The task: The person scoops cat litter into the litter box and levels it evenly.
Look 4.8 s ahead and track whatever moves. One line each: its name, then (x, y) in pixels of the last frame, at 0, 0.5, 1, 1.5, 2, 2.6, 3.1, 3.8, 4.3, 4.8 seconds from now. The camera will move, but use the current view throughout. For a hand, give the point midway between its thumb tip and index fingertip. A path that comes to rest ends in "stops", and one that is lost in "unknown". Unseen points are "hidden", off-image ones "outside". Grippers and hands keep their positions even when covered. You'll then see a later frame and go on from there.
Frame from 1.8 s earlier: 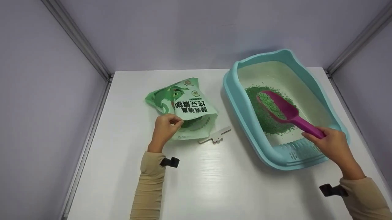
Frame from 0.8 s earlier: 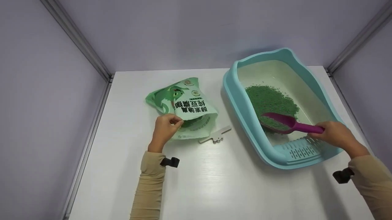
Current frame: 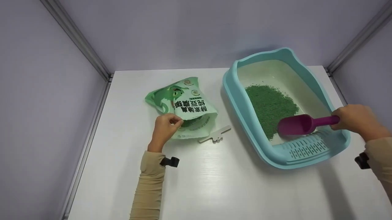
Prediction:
magenta plastic scoop: (305, 124) (302, 121) (294, 118) (290, 112) (285, 110) (268, 118) (249, 128) (226, 145) (213, 156) (206, 161)
right hand: (333, 126) (330, 125) (320, 128) (316, 128) (310, 126) (293, 133) (274, 140) (252, 154) (236, 162) (228, 167)

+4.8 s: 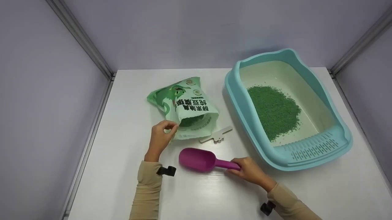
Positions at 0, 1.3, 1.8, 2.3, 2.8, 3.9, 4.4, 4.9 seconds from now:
left hand: (179, 125) (179, 125) (179, 125) (179, 127) (172, 128) (172, 139) (168, 140) (162, 140)
right hand: (229, 168) (230, 167) (229, 167) (227, 158) (221, 142) (218, 114) (222, 112) (224, 110)

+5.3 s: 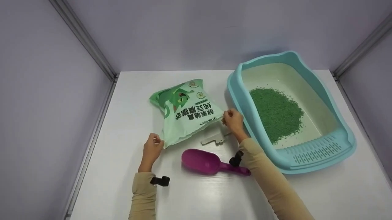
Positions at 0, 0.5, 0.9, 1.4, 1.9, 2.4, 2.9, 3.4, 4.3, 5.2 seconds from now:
left hand: (163, 140) (167, 138) (172, 142) (167, 140) (164, 140) (164, 137) stops
right hand: (225, 113) (223, 112) (222, 112) (222, 111) (223, 112) (226, 109) (225, 111) (222, 120) (223, 140) (218, 132)

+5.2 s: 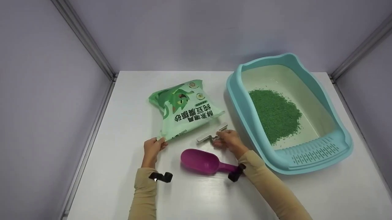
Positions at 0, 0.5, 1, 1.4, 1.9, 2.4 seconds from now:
white bag sealing clip: (212, 135) (204, 133) (199, 132) (195, 130) (193, 128) (194, 127)
right hand: (217, 133) (208, 135) (200, 136) (199, 134) (197, 131) (196, 130)

